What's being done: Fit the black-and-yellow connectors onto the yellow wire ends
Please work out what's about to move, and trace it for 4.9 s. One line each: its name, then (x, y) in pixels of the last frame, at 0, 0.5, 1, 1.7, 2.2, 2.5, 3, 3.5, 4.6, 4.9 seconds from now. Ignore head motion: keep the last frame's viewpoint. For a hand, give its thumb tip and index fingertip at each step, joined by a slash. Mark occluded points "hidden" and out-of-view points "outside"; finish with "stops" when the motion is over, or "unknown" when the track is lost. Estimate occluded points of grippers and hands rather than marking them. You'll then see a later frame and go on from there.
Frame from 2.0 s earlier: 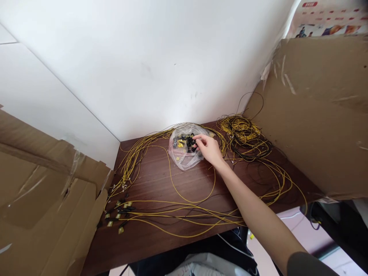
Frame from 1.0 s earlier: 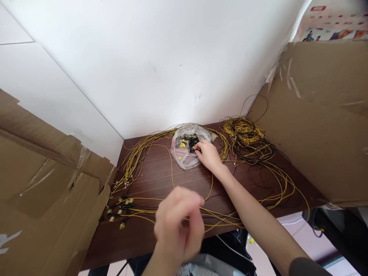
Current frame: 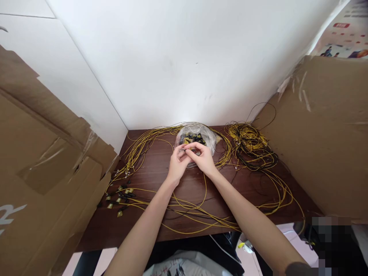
left hand: (195, 155)/(188, 146) (192, 154)/(191, 149) (189, 152)/(187, 148) (189, 152)/(188, 149) (189, 152)/(188, 149) (190, 152)/(188, 149) (190, 153)/(187, 150) (189, 152)/(187, 150) stops
right hand: (187, 150)/(185, 149) (190, 148)/(189, 146) (194, 146)/(192, 145) (192, 149)/(190, 147) (191, 149)/(189, 148) (191, 149)/(190, 147) (191, 148)/(188, 145) (187, 154)/(186, 146) (186, 155)/(189, 150) (187, 155)/(185, 148)

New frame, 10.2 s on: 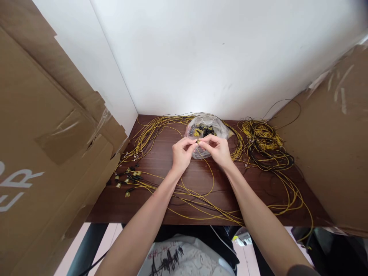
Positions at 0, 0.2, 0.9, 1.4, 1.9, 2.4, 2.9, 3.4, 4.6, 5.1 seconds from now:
black-and-yellow connector: (197, 141) (197, 140) (197, 139) (197, 139) (197, 141) (197, 141) (196, 142) (194, 141) (132, 154) (126, 165)
yellow wire: (206, 195) (206, 194) (205, 194) (205, 194) (205, 194) (205, 194) (207, 195) (207, 194) (198, 128) (230, 132)
left hand: (198, 144)/(199, 144) (197, 144)/(199, 143) (197, 143)/(198, 139) (197, 142)/(198, 139) (198, 143)/(198, 139) (198, 144)/(198, 141) (198, 144)/(199, 139) (198, 144)/(197, 135) (138, 156)/(134, 146) (131, 166)/(132, 159)
right hand: (199, 143)/(199, 143) (198, 143)/(198, 143) (200, 141)/(198, 138) (201, 140)/(199, 140) (201, 139)/(200, 142) (201, 140)/(200, 142) (200, 140)/(198, 142) (201, 139)/(198, 142) (229, 102)/(228, 122) unknown

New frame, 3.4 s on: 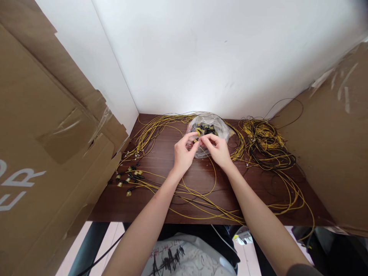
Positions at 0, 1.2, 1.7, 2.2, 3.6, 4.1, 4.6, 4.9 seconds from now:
black-and-yellow connector: (195, 140) (133, 153) (128, 164) (129, 173) hidden hidden hidden hidden
yellow wire: (208, 193) (199, 127) (232, 131) (227, 172) (213, 168) (218, 169) stops
left hand: (199, 143)/(199, 134) (139, 155)/(135, 146) (133, 165)/(133, 158) (134, 173)/(134, 168) (132, 168)/(134, 164) (141, 158)/(142, 159) (145, 145)/(147, 145) (143, 147)/(149, 147)
right hand: (203, 138)/(199, 141) (231, 100)/(230, 121) unknown

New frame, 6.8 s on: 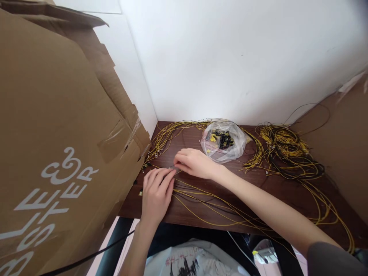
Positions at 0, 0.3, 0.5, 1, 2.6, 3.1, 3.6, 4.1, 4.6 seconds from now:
thin black wire: (183, 140) (186, 145) (192, 151) (207, 131) (183, 141) (244, 146) (246, 136) (203, 129) (207, 138)
left hand: (172, 181)/(177, 172) (178, 156)/(186, 151) (192, 142)/(197, 139) (192, 129)/(196, 128) stops
right hand: (176, 165)/(177, 166) (190, 169)/(186, 169) (197, 167)/(192, 166) (279, 159)/(277, 158) (170, 170)/(166, 174) unknown

